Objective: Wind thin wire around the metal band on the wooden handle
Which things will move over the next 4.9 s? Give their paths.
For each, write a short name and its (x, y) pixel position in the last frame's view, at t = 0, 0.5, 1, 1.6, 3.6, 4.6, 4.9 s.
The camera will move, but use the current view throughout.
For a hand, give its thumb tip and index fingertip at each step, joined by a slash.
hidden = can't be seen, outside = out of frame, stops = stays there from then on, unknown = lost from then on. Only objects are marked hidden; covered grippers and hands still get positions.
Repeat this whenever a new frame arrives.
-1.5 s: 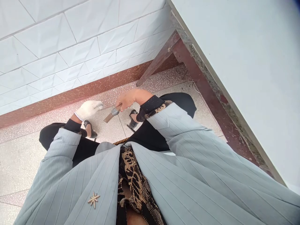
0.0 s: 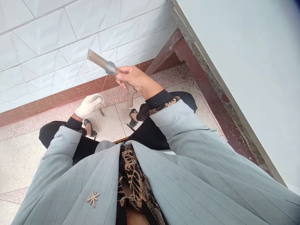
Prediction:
bent wooden handle with metal band: (120, 74) (123, 101) (118, 79) (121, 106) (118, 88) (122, 105) (117, 81)
small spool of thin wire: (100, 100) (101, 105) (101, 102) (102, 106) (98, 98) (101, 103) (102, 102)
left hand: (102, 99)/(102, 103) (104, 106)/(102, 109) (104, 101)/(103, 106) (105, 106)/(104, 109) (100, 96)/(101, 100) (103, 103)/(103, 106) (105, 100)/(104, 104)
right hand: (109, 80)/(108, 80) (122, 106)/(120, 108) (109, 87)/(108, 85) (119, 112)/(117, 112) (107, 98)/(110, 96) (122, 109)/(117, 111) (111, 84)/(110, 85)

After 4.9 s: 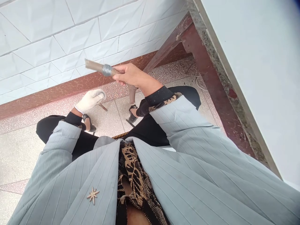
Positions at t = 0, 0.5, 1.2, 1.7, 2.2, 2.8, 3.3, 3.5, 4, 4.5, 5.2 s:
bent wooden handle with metal band: (118, 74) (121, 101) (121, 98) (119, 81) (120, 104) (121, 93) (115, 86) (118, 79) (121, 101) (118, 74) (116, 86)
small spool of thin wire: (101, 96) (102, 100) (101, 101) (101, 102) (99, 103) (102, 105) (96, 99) (101, 101) (100, 102) (102, 102) (98, 97)
thin reddish-brown stick: (103, 108) (102, 108) (99, 111) (102, 113) (99, 113) (101, 112) (101, 113) (101, 114) (98, 110) (101, 111) hidden
left hand: (104, 95)/(103, 99) (105, 101)/(104, 104) (103, 102)/(101, 105) (103, 102)/(103, 105) (100, 103)/(101, 106) (103, 105)/(103, 108) (100, 97)/(100, 102) (103, 101)/(103, 105) (102, 103)/(101, 106) (104, 100)/(104, 104) (102, 95)/(101, 100)
right hand: (112, 78)/(110, 78) (121, 105)/(118, 106) (120, 101)/(119, 103) (113, 86)/(111, 85) (119, 109)/(114, 110) (119, 97)/(117, 98) (109, 93)/(104, 92) (110, 84)/(109, 82) (121, 104)/(119, 106) (113, 82)/(109, 81) (111, 93)/(106, 92)

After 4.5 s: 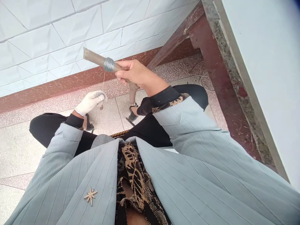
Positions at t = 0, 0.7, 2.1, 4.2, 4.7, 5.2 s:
bent wooden handle with metal band: (120, 69) (117, 83) (121, 72) (107, 120) stops
small spool of thin wire: (102, 98) (98, 94) (99, 93) (95, 97) (99, 98) (95, 109)
thin reddish-brown stick: (101, 108) hidden (103, 108) (112, 112) (112, 103) (112, 103)
left hand: (105, 97)/(104, 101) (102, 91)/(101, 96) (104, 88)/(103, 95) (92, 92)/(92, 94) (94, 90)/(96, 93) (100, 102)/(99, 102)
right hand: (114, 78)/(110, 76) (112, 89)/(106, 88) (106, 80)/(108, 81) (105, 108)/(108, 110) (108, 104)/(107, 104) (105, 102)/(106, 103)

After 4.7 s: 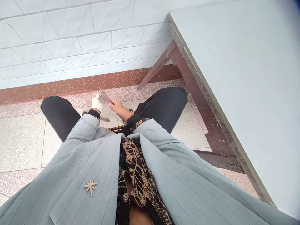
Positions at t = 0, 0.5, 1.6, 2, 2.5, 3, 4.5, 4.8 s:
small spool of thin wire: (102, 99) (98, 106) (105, 105) (105, 104) (107, 106) (105, 102) hidden (115, 101)
thin reddish-brown stick: (112, 104) (114, 102) (118, 110) (117, 111) (123, 94) (121, 113) (121, 100) (130, 83)
left hand: (99, 92)/(100, 94) (103, 100)/(102, 101) (108, 106)/(108, 106) (109, 105)/(108, 105) (110, 108)/(109, 109) (107, 102)/(109, 103) unknown
right hand: (109, 105)/(109, 105) (108, 100)/(108, 101) (118, 111)/(118, 111) (119, 115)/(118, 114) (121, 96)/(120, 96) (113, 101)/(118, 105) (119, 102)/(120, 105) (128, 85)/(127, 85)

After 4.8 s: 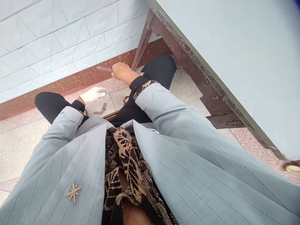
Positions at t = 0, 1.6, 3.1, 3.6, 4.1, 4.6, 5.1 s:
small spool of thin wire: (103, 92) (96, 79) (92, 74) (96, 78) (96, 76) (95, 78) (98, 81)
thin reddish-brown stick: (115, 71) (106, 70) (106, 81) (112, 66) (105, 60) (109, 84) (111, 63)
left hand: (105, 95)/(105, 96) (100, 76)/(100, 80) (94, 76)/(94, 78) (97, 79)/(98, 83) (97, 77)/(99, 81) (96, 78)/(97, 82) (98, 81)/(99, 84)
right hand: (114, 74)/(114, 74) (101, 73)/(103, 74) (105, 85)/(108, 85) (107, 71)/(109, 73) (97, 65)/(103, 67) (109, 89)/(111, 88) (105, 67)/(108, 68)

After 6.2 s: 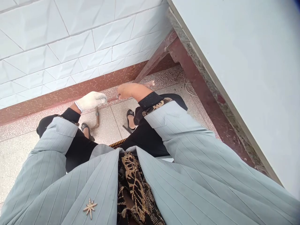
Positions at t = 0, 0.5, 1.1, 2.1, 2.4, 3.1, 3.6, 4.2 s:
thin reddish-brown stick: (123, 95) (117, 84) (117, 86) (121, 97) (116, 86) (116, 85) (120, 95) (121, 94)
right hand: (121, 99)/(122, 100) (110, 85)/(111, 88) (108, 94)/(112, 95) (116, 102)/(119, 102) (106, 93)/(112, 95) (108, 95)/(112, 96) (117, 99)/(118, 101) (115, 99)/(117, 99)

